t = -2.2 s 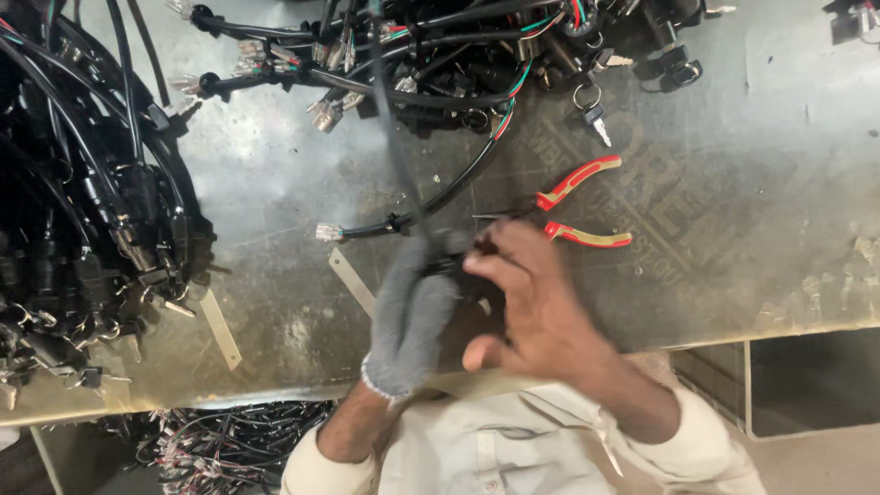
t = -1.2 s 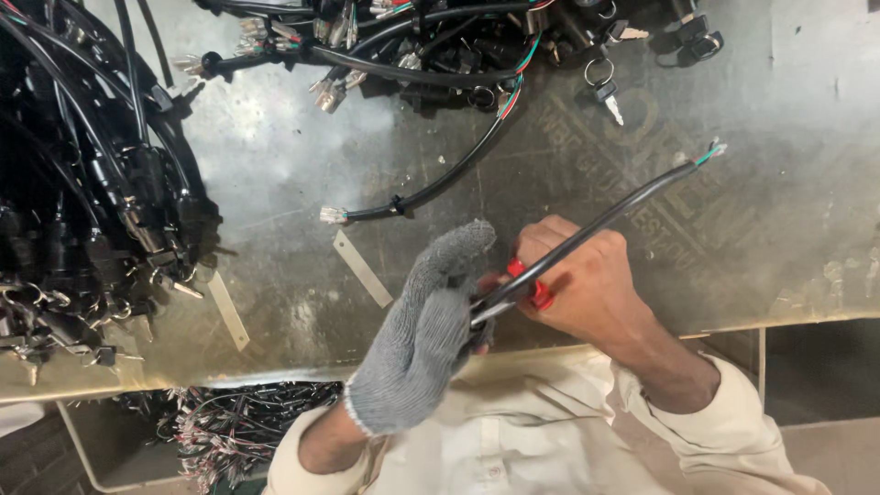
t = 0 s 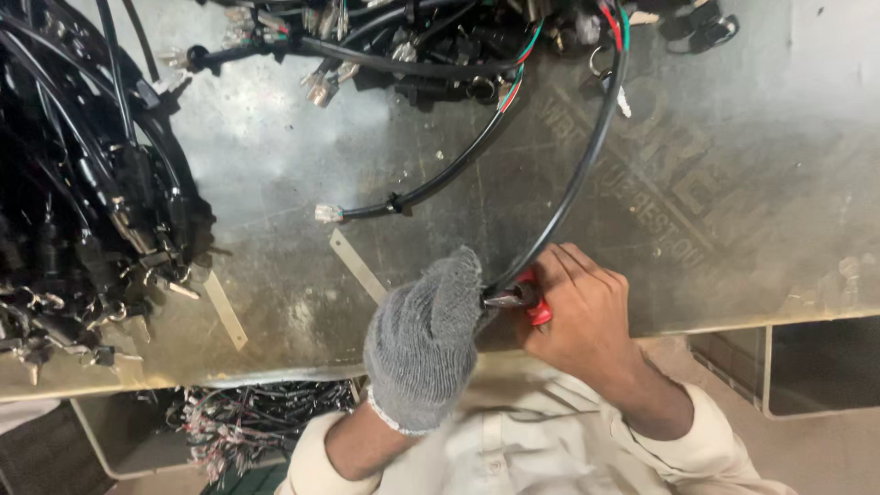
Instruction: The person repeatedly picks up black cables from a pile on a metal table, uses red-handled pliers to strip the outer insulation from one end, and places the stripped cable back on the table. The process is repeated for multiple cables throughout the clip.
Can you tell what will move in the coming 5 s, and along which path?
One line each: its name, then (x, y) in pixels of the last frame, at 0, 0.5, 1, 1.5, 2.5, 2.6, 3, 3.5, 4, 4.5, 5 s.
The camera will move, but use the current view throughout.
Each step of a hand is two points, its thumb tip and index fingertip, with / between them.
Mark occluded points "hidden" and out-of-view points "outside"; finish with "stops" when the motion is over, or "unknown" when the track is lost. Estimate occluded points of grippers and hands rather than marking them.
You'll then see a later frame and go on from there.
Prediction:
red and yellow long-nose pliers: (528, 296) (527, 262) (525, 228) (558, 188) stops
black cable with key switch: (567, 203) (620, 277) (406, 206) hidden hidden hidden hidden hidden hidden hidden hidden
black cable with key switch: hidden hidden hidden (496, 23) (557, 214) (586, 206) (525, 377) (478, 313) (618, 408) (480, 158) (440, 329)
left hand: (452, 325)/(461, 262) (505, 391)/(507, 281) (397, 272)/(365, 235) (443, 240)/(375, 163) (510, 337)/(519, 309) (511, 326)/(519, 302) (500, 262)/(513, 219) (466, 335)/(471, 305) (624, 432)/(629, 396) (459, 252)/(481, 211) (501, 343)/(471, 280)
right hand: (523, 305)/(531, 275) (491, 313)/(517, 279) (508, 256)/(535, 202) (505, 63)/(537, 59) (576, 265)/(542, 285) (610, 270)/(565, 284) (491, 426)/(478, 392) (466, 343)/(479, 313) (777, 462)/(795, 483) (558, 207)/(537, 159) (535, 279)/(522, 237)

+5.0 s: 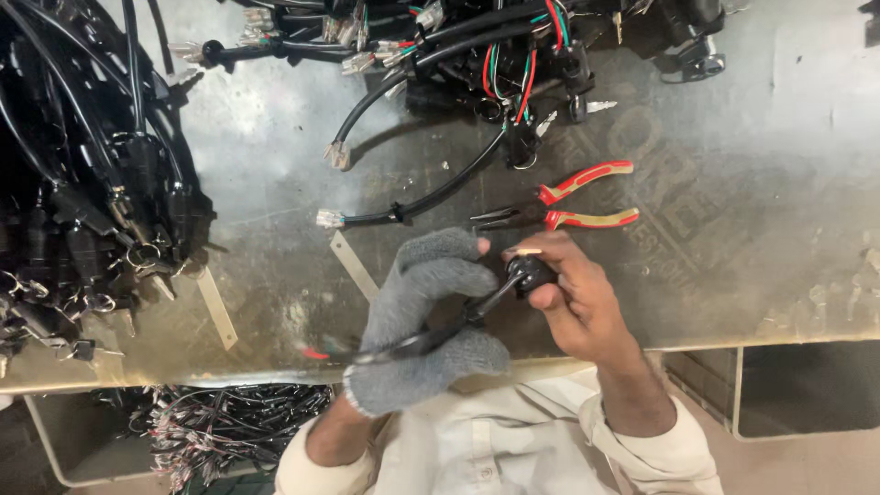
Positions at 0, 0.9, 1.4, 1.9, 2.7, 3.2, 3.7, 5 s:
red and yellow long-nose pliers: (555, 206) (555, 206) (555, 206) (555, 206) (620, 263) (524, 295) (514, 294) (534, 312)
black cable with key switch: (437, 336) (403, 235) (412, 229) (425, 262) (539, 198) (550, 206) (471, 194) (558, 233)
left hand: (497, 352)/(472, 289) (472, 303)/(455, 248) (492, 327)/(498, 276) (482, 306)/(486, 303) (513, 345)/(502, 281) (501, 360)/(474, 247) (497, 326)/(453, 266) (504, 385)/(513, 288)
right hand: (531, 291)/(519, 250) (496, 300)/(492, 272) (489, 314)/(492, 310) (492, 324)/(483, 279) (584, 286)/(572, 262) (488, 279)/(530, 268) (507, 303)/(512, 271) (482, 304)/(509, 281)

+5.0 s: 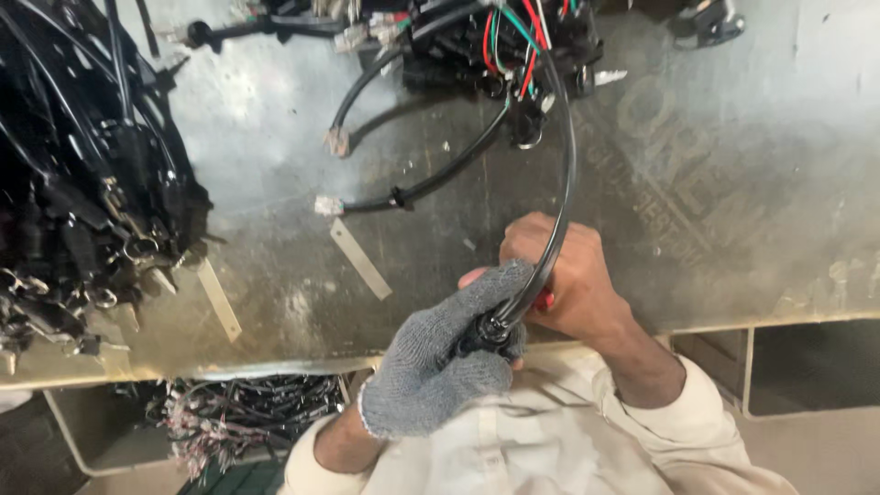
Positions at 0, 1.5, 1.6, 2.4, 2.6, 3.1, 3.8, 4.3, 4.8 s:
red and yellow long-nose pliers: (542, 296) (620, 185) stops
black cable with key switch: (565, 213) (210, 81) stops
black cable with key switch: hidden (442, 201) (462, 219) (492, 261) (606, 178) (426, 237) (480, 272) (629, 366) (412, 260)
left hand: (511, 371)/(520, 271) (441, 323)/(461, 294) (454, 329)/(477, 310) (543, 302)/(562, 276) (514, 315)/(539, 289) (467, 304)/(477, 291) (510, 340)/(500, 288) (581, 391)/(589, 363) (475, 278)/(481, 249)
right hand: (487, 288)/(515, 264) (515, 345)/(517, 302) (523, 311)/(495, 291) (510, 275)/(493, 270) (617, 212)/(564, 227) (493, 357)/(460, 353) (555, 294)/(553, 265) outside (515, 293)/(502, 259)

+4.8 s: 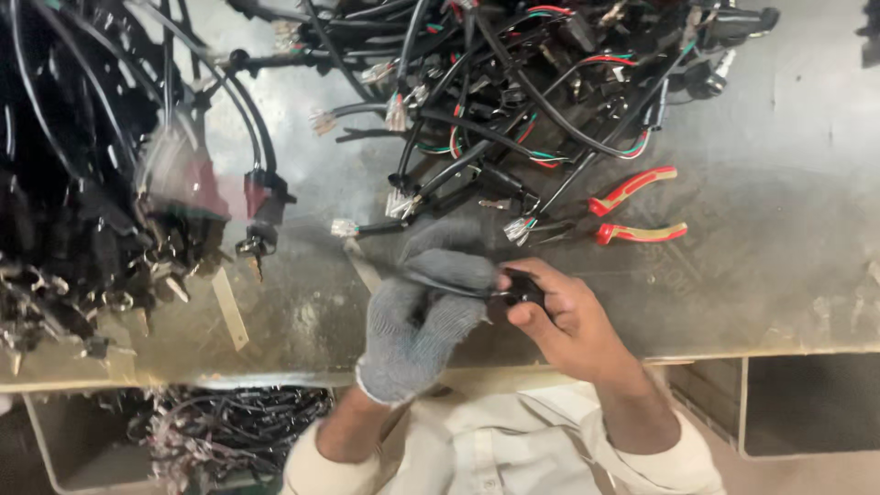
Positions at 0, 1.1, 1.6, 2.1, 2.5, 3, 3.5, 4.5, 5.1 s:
red and yellow long-nose pliers: (609, 217) (609, 217) (609, 217) (609, 217) (610, 232) (550, 297) (541, 290) (523, 316) (540, 291)
black cable with key switch: (419, 279) (404, 237) (461, 332) (456, 194) (542, 188) (587, 233) (550, 226) (559, 221) (585, 252)
left hand: (480, 298)/(486, 271) (497, 308)/(482, 280) (483, 370)/(492, 335) (497, 311)/(495, 261) (489, 319)/(490, 282) (532, 366)/(506, 266) (511, 347)/(477, 248) (475, 324)/(478, 263) (486, 357)/(471, 278)
right hand: (515, 316)/(504, 284) (508, 307)/(495, 296) (487, 351)/(494, 331) (512, 312)/(520, 266) (586, 262)/(625, 211) (543, 305)/(536, 266) (518, 307)/(531, 269) (518, 331)/(528, 297) (511, 285)/(541, 267)

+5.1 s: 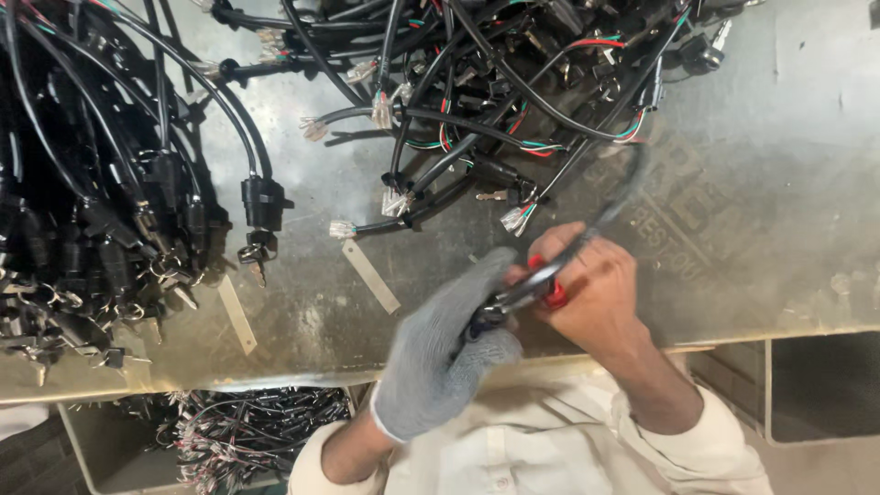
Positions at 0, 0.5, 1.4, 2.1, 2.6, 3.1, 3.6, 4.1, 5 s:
red and yellow long-nose pliers: (543, 281) (599, 228) stops
black cable with key switch: hidden hidden (663, 271) (477, 284) (692, 434) (526, 252) (405, 297) (386, 259) (364, 256)
right hand: (515, 277)/(544, 256) (595, 147)/(612, 106) (608, 374)/(563, 339) (519, 299)/(533, 278) outside/(856, 431) (712, 214)/(626, 188) (526, 293)/(511, 239) (529, 302)/(520, 261) (499, 303)/(508, 269)

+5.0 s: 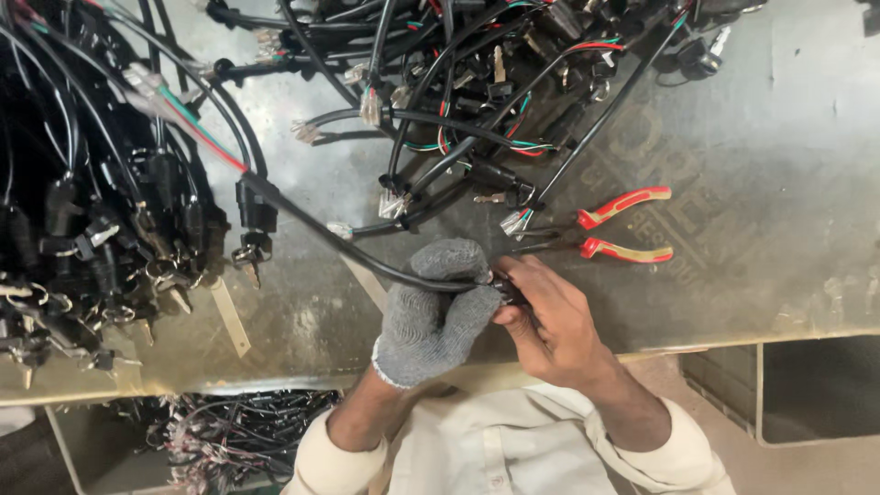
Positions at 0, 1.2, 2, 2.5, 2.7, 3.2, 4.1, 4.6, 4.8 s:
red and yellow long-nose pliers: (597, 232) (597, 232) (596, 235) (534, 300) (533, 290) (527, 292) (543, 321) (608, 247) (608, 247)
black cable with key switch: (360, 258) (408, 361) (513, 199) (595, 260) (554, 239) (525, 196) (575, 293) (96, 220) hidden
left hand: (491, 295)/(471, 259) (500, 388)/(507, 364) (470, 309)/(471, 274) (480, 333)/(480, 260) (490, 340)/(484, 265) (504, 326)/(463, 259) (498, 385)/(505, 298) (162, 297)/(40, 257) (185, 235)/(89, 197)
right hand: (496, 306)/(505, 272) (512, 373)/(489, 337) (576, 260)/(614, 214) (523, 299)/(537, 279) (509, 277)/(530, 261) (521, 296)/(532, 273) (507, 332)/(521, 299) (560, 255)/(594, 180) (607, 132)/(606, 89)

